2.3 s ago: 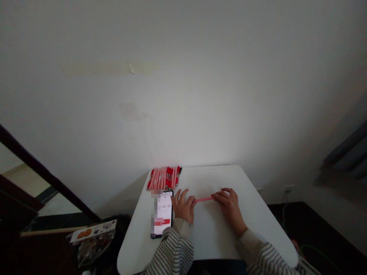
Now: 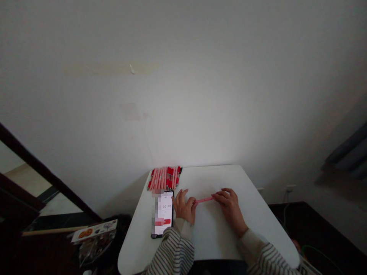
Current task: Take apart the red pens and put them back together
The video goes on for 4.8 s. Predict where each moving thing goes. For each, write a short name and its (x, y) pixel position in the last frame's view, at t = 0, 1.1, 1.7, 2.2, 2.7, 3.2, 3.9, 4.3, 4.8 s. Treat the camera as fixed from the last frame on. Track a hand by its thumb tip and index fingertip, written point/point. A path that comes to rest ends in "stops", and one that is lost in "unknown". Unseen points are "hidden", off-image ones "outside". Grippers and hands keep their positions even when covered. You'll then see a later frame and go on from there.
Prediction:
pink pen barrel, longer half: (209, 199) (209, 198) (213, 195) (218, 192) (215, 191) (215, 192) (215, 192) (212, 196) (210, 199)
pink pen barrel, shorter half: (200, 201) (199, 201) (197, 200) (196, 198) (191, 194) (188, 194) (186, 191) hidden hidden
white pen refill: hidden hidden (205, 197) (205, 194) (196, 186) (189, 184) (185, 184) stops
left hand: (193, 202)/(194, 201) (192, 201)/(193, 203) (190, 201)/(192, 201) (189, 200)/(191, 201) (187, 197)/(188, 200) (188, 198)/(184, 198) (191, 198)/(187, 194) (201, 199)/(201, 196) (203, 200)/(203, 198)
right hand: (217, 198)/(212, 195) (218, 198)/(212, 195) (222, 196)/(217, 192) (224, 193)/(221, 190) (221, 194)/(220, 190) (221, 194)/(219, 191) (221, 194)/(218, 191) (218, 197)/(215, 193) (217, 198)/(211, 194)

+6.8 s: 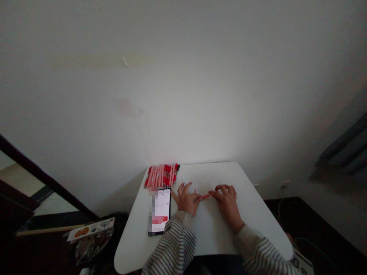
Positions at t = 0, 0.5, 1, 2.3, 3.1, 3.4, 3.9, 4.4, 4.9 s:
pink pen barrel, longer half: (208, 196) (208, 196) (209, 195) (211, 194) (213, 193) (211, 194) (213, 190) (213, 193) (212, 194)
right hand: (215, 195)/(208, 191) (214, 195)/(211, 191) (216, 194)/(212, 189) (218, 191)/(215, 189) (215, 192)/(216, 192) (217, 191)/(215, 189) (222, 190)/(218, 188) (222, 192)/(218, 191) (216, 193)/(213, 190)

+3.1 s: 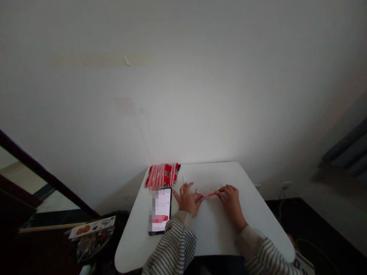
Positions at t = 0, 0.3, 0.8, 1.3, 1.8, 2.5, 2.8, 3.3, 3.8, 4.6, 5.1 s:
pink pen barrel, longer half: (213, 193) (211, 193) (214, 190) (214, 193) (213, 194) (207, 191) stops
pink pen barrel, shorter half: hidden hidden hidden hidden hidden hidden hidden (185, 191) (186, 189) (200, 196) (197, 193)
white pen refill: (183, 180) (183, 180) (183, 180) (183, 180) (183, 180) (183, 180) (183, 180) (183, 182) (187, 180) (209, 196) (208, 193)
left hand: (203, 199)/(203, 197) (203, 199)/(202, 197) (199, 196)/(200, 196) (201, 195)/(200, 195) (199, 195)/(198, 193) (191, 199)/(190, 194) (190, 199)/(189, 193) (186, 197)/(183, 191) (185, 195)/(184, 196) (195, 197)/(195, 196) (190, 195)/(191, 194)
right hand: (216, 192)/(217, 192) (218, 191)/(216, 189) (222, 190)/(219, 188) (223, 192)/(218, 191) (217, 193)/(214, 190) (209, 190)/(203, 187) (211, 190)/(204, 185) (220, 193)/(217, 188) (219, 192)/(217, 188) (217, 195)/(213, 190) (218, 194)/(216, 194)

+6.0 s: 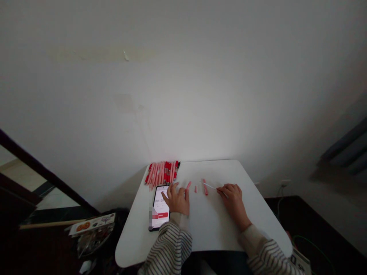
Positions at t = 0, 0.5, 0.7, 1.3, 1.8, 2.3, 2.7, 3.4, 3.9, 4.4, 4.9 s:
white pen refill: (210, 186) (211, 185) (211, 185) (211, 185) (208, 192) (206, 190) (209, 188) (210, 187) (208, 189) (204, 193) (200, 186)
left hand: (186, 190)/(185, 191) (185, 191)/(183, 190) (184, 191)/(182, 191) (187, 190)/(183, 188) (195, 192)/(195, 189) (190, 192)/(191, 191) (190, 193)/(190, 192) (189, 192)/(189, 191) (192, 193)/(191, 188) (196, 197)/(197, 193) (193, 193)/(194, 194)

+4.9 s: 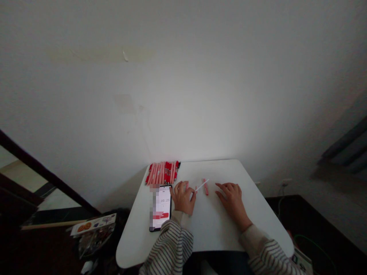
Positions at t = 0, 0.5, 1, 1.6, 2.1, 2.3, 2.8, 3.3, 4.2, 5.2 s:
white pen refill: (201, 186) (193, 185) stops
left hand: (193, 193)/(194, 194) (191, 194)/(192, 191) (193, 196)/(192, 195) (188, 193)/(186, 187) (186, 197)/(185, 187) (186, 197)/(184, 187) (186, 197)/(185, 187) (186, 197)/(185, 187) (186, 197)/(185, 187) (196, 191)/(196, 192)
right hand: (218, 192)/(216, 184) (220, 192)/(218, 186) (220, 192)/(218, 186) (220, 192)/(218, 186) (220, 192)/(218, 186) (220, 192)/(219, 186) (211, 193)/(207, 185) (204, 191)/(197, 189) (219, 188)/(215, 185) (218, 187)/(215, 185)

